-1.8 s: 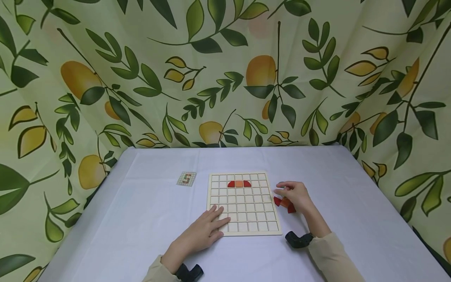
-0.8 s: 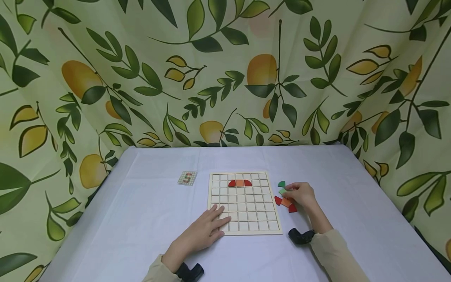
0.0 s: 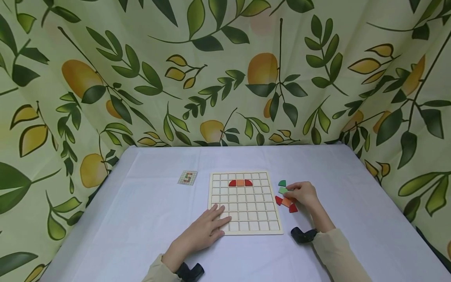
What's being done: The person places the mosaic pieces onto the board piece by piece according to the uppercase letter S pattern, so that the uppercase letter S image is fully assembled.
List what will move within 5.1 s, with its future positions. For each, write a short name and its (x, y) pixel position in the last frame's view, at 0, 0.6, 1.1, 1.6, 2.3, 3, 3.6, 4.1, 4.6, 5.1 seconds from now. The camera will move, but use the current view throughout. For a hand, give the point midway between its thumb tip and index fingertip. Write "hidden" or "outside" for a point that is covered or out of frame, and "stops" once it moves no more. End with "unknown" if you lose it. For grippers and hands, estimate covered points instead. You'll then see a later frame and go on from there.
light green square tile: (283, 190) (277, 188) (266, 187) (254, 189) (239, 189) (232, 189) stops
right hand: (290, 194) (284, 191) (273, 190) (259, 191) (242, 191) (236, 192) (236, 192) (236, 192) (237, 192) (241, 190)

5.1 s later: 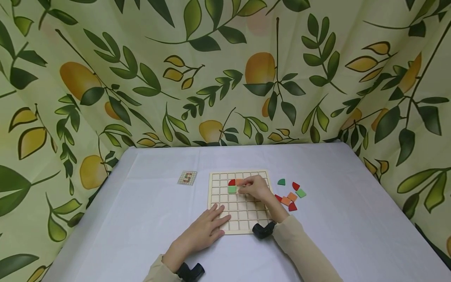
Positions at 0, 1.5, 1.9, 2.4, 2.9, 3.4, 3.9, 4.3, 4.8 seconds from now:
right hand: (241, 190) (266, 183) (274, 182) (282, 183) (286, 184) (285, 184) (287, 185) (287, 185) (282, 184)

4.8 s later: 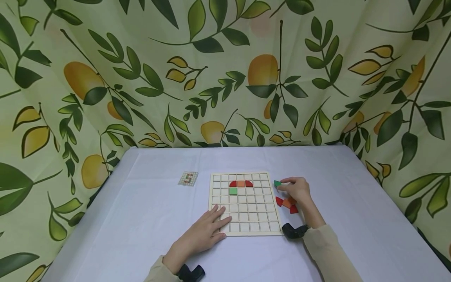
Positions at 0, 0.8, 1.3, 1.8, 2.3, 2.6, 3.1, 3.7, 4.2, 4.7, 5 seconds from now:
dark green quarter-circle tile: (277, 184) (269, 187) (263, 190) (257, 193) (251, 194) (248, 195) (244, 196) (239, 198) (236, 199) stops
right hand: (283, 186) (274, 190) (269, 193) (261, 195) (256, 197) (252, 197) (247, 198) (242, 200) (239, 201) stops

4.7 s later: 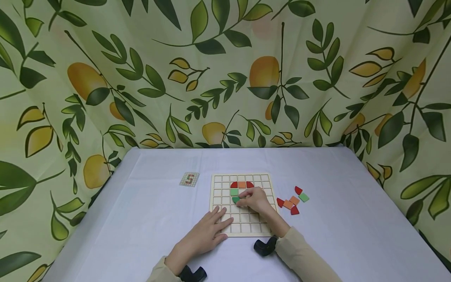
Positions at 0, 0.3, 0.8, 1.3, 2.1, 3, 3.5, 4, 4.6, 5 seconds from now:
right hand: (239, 203) (239, 202) (239, 202) (239, 202) (247, 202) (263, 202) (274, 203) (283, 206) (290, 206) (290, 208)

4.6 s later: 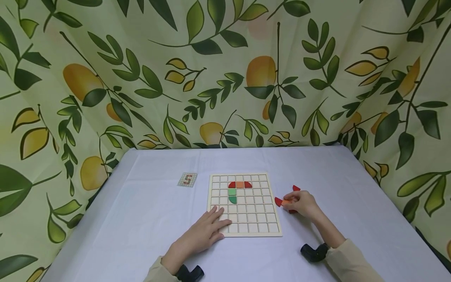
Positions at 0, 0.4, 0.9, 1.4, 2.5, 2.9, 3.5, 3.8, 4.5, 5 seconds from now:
orange square tile: (286, 203) (284, 205) (285, 206) (285, 206) (284, 202) (279, 200) (272, 198) (266, 196) (256, 195) (250, 196)
right hand: (288, 206) (288, 207) (291, 209) (292, 210) (290, 206) (285, 204) (276, 200) (272, 198) (261, 197) (255, 197)

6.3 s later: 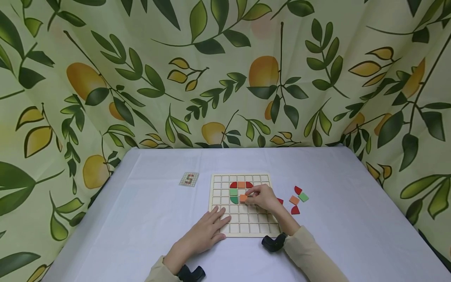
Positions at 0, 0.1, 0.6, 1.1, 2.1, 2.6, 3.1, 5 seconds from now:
right hand: (247, 200) (247, 200) (246, 202) (247, 202) (257, 203) (266, 201) (277, 202) (299, 215)

